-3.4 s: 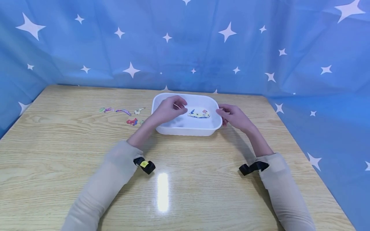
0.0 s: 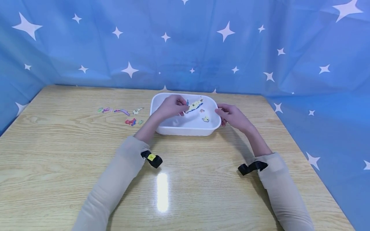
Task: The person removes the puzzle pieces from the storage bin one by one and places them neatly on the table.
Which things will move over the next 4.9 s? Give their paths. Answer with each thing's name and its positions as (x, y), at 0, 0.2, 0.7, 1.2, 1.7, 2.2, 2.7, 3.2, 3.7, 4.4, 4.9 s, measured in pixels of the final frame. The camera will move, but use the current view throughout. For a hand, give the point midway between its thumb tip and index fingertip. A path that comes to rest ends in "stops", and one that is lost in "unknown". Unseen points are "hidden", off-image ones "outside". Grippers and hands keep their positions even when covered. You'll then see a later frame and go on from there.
large cream and blue puzzle piece: (194, 105) (191, 103) (184, 100) (171, 101) (148, 103) (136, 107) (123, 116) (118, 123) (118, 125) stops
left hand: (192, 107) (188, 105) (181, 98) (168, 99) (146, 106) (134, 111) (123, 120) (119, 126) (118, 129) (122, 120) (131, 112)

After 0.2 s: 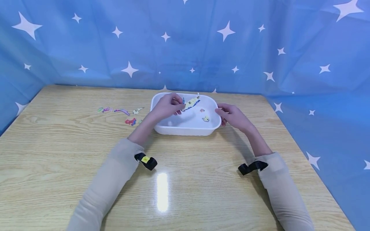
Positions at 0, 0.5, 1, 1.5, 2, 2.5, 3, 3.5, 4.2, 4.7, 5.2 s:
large cream and blue puzzle piece: (191, 103) (184, 100) (171, 101) (148, 103) (136, 107) (123, 116) (118, 122) (118, 124) stops
left hand: (188, 105) (181, 98) (169, 99) (146, 106) (134, 111) (123, 120) (119, 126) (118, 129) (122, 120) (131, 111) (142, 107)

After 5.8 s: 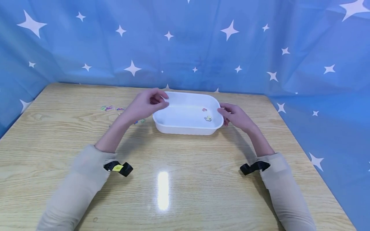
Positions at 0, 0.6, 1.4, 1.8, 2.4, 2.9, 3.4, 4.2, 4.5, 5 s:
small cream puzzle piece: (208, 119) (208, 119) (208, 119) (208, 119) (208, 119) (209, 115) (209, 109) (192, 102) (179, 102) (154, 102)
left hand: (172, 102) (198, 108) (212, 113) (214, 117) (212, 119) (214, 113) (214, 107) (195, 101) (182, 99) (156, 100)

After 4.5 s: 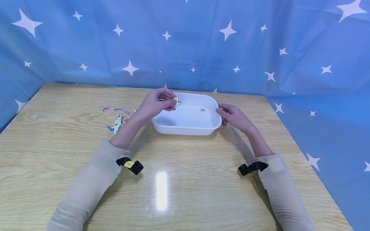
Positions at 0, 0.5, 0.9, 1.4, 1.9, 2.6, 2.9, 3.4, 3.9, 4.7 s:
small cream puzzle piece: (177, 102) (151, 102) (132, 108) (116, 114) (108, 118) stops
left hand: (180, 100) (154, 101) (134, 106) (118, 111) (110, 116) (109, 114) (115, 112) (131, 107) (152, 102) (185, 103)

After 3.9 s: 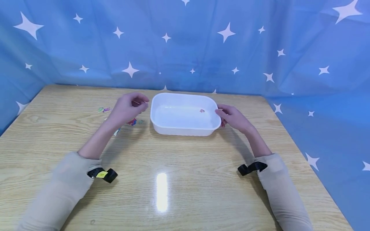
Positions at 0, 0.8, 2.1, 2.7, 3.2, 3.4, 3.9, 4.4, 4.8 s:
left hand: (152, 103) (184, 104) (207, 108) (207, 115) stops

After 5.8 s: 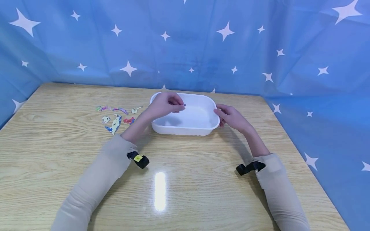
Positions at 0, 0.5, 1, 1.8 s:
tiny pink puzzle piece: (184, 106) (164, 101) (132, 103) (98, 117)
left hand: (188, 107) (167, 102) (135, 103) (101, 117)

